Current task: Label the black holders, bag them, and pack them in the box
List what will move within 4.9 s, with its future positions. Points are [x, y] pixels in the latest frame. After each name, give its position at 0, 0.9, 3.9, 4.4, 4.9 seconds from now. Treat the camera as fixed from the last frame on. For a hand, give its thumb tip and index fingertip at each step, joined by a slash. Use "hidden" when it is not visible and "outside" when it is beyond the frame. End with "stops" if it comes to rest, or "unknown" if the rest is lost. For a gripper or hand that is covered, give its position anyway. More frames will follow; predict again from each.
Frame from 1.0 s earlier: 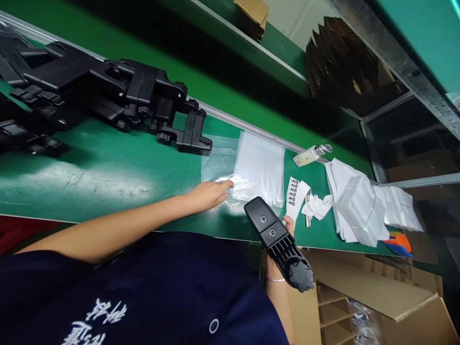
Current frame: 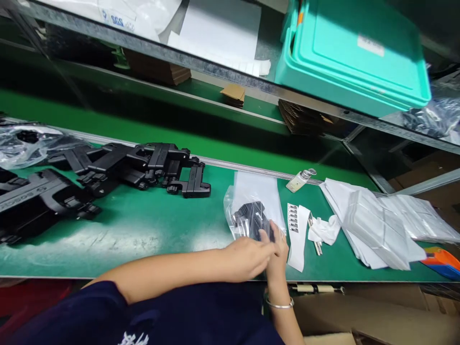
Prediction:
black plastic holder: [254, 220] [209, 240] hidden hidden hidden
clear plastic bag: [246, 213] [213, 242] hidden hidden hidden
black plastic holder: hidden hidden outside outside [203, 225]
left hand: [269, 264]/[276, 260] [213, 234]/[223, 209] [10, 176]/[29, 163] outside [210, 235]/[219, 219]
right hand: [261, 231]/[266, 220] [260, 222]/[252, 202] unknown

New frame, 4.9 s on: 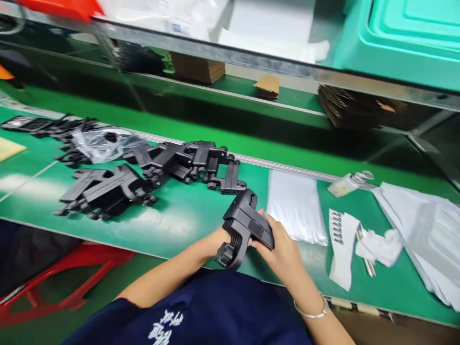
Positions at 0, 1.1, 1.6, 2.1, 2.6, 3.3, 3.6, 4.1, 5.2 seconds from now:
black plastic holder: [244, 226] [268, 232] [270, 240] [257, 236] [259, 248] [260, 230] [262, 228] [264, 225] [259, 223]
left hand: [252, 238]/[258, 221] [260, 235]/[256, 215] [254, 250]/[263, 236] [246, 223]/[246, 211] [247, 264]/[256, 239] [244, 212]/[247, 206] [245, 209]/[251, 207] [247, 208]/[252, 204] [245, 206]/[249, 203]
right hand: [255, 237]/[263, 210] [285, 249]/[289, 230] [283, 250]/[292, 229] [288, 257]/[286, 240] [293, 234]/[293, 257] [289, 238]/[286, 236] [291, 231]/[284, 236] [287, 231]/[284, 227] [286, 229]/[281, 228]

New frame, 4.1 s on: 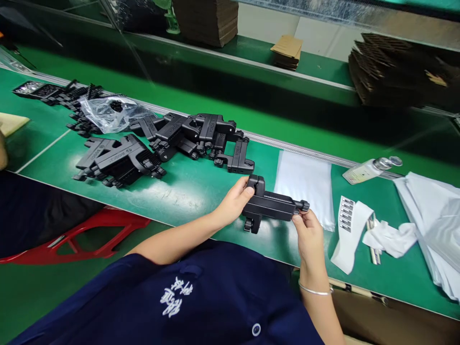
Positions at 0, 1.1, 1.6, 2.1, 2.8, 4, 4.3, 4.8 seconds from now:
black plastic holder: [270, 205] [266, 203] [269, 201] [272, 199] [277, 216] [272, 215] [263, 214] [262, 212]
right hand: [294, 213]/[291, 209] [294, 211]/[288, 210] [263, 234]/[258, 220] [292, 221]/[297, 201] [298, 221]/[282, 207] [300, 219]/[295, 221] [272, 227]/[285, 220] [281, 235]/[288, 213]

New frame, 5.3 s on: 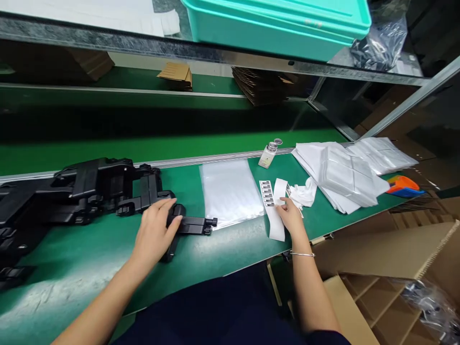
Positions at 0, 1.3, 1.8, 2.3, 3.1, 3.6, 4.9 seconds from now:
black plastic holder: [187, 227] [181, 227] [186, 235] [182, 243] [181, 244] [182, 241] [231, 218]
white label backing strip: [274, 206] [269, 209] [266, 202] stops
small barcode label: hidden [286, 207] [231, 220] [192, 238] [191, 238] [194, 238] hidden
left hand: [180, 215]/[179, 201] [268, 212]/[266, 201] [171, 226]/[183, 220] [180, 232]/[190, 223] [180, 232]/[191, 223] [180, 261]/[192, 246] [233, 221]/[236, 214]
right hand: [277, 205]/[279, 200] [289, 220]/[286, 213] [235, 216]/[235, 221] [195, 229]/[199, 236] [194, 230]/[199, 236] [202, 236]/[197, 221] [250, 223]/[243, 213]

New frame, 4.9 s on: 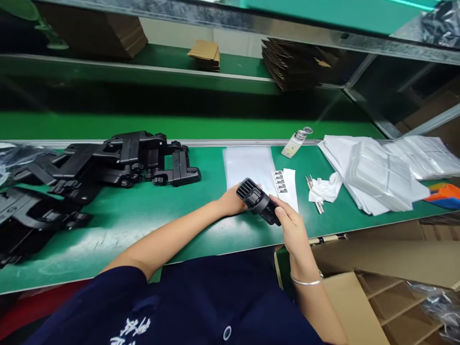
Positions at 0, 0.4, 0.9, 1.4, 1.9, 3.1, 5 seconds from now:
black plastic holder: [257, 200] [270, 199] [275, 203] [269, 219] [263, 235] [207, 238] [393, 286]
clear plastic bag: [249, 172] [243, 199] [245, 188] [254, 202] [256, 184] [243, 250] [384, 283]
small barcode label: hidden hidden hidden hidden [272, 229] [206, 243] hidden
left hand: [253, 205]/[257, 199] [245, 241]/[254, 222] [259, 238]/[266, 225] [259, 232]/[268, 219] [250, 198]/[254, 200] [212, 229]/[227, 219] unknown
right hand: [275, 208]/[268, 198] [287, 205]/[279, 196] [296, 217]/[291, 206] unknown

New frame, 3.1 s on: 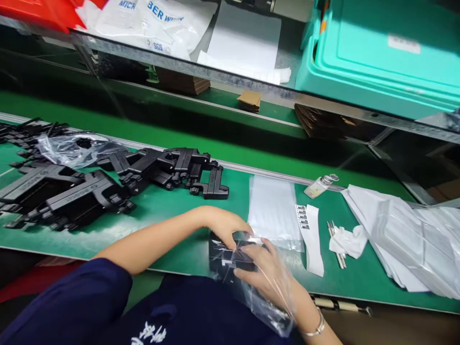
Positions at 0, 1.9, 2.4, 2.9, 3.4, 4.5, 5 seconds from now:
black plastic holder: [234, 257] outside hidden hidden hidden hidden hidden
clear plastic bag: [259, 283] outside hidden hidden hidden hidden hidden
black plastic holder: [34, 187] hidden hidden [23, 179] [20, 182] [246, 231] [252, 243]
right hand: [250, 272]/[236, 273] outside unknown

